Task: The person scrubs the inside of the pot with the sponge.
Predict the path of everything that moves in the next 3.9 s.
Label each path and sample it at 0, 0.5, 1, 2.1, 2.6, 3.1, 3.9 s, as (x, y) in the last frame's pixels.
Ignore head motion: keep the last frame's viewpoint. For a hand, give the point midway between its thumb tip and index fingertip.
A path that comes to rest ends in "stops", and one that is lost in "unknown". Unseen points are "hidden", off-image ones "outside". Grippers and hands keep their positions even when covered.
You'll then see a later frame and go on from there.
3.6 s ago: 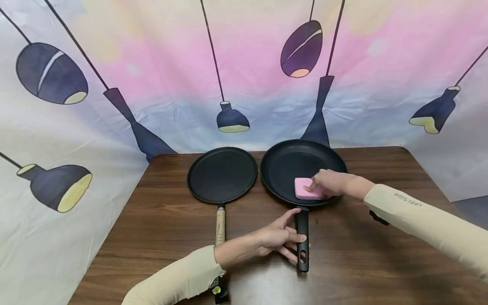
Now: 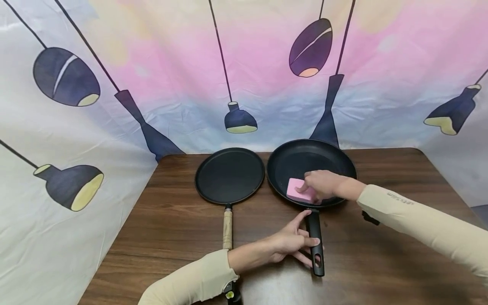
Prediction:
pink sponge: (302, 191) (299, 160) (318, 187) (322, 184) (287, 174) (317, 162) (312, 187)
right hand: (301, 194) (298, 165) (315, 192) (317, 188) (280, 178) (309, 164) (304, 193)

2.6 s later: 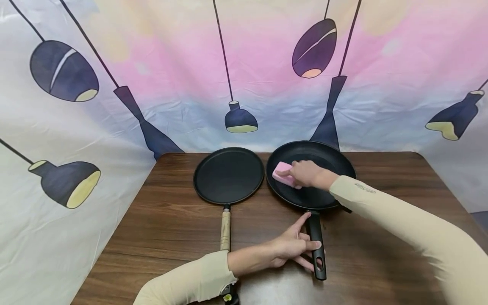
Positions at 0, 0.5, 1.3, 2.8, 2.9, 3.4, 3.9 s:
pink sponge: (287, 175) (317, 163) (312, 189) (320, 181) (319, 187) (349, 164) hidden
right hand: (280, 179) (310, 165) (304, 195) (315, 186) (316, 189) (343, 167) unknown

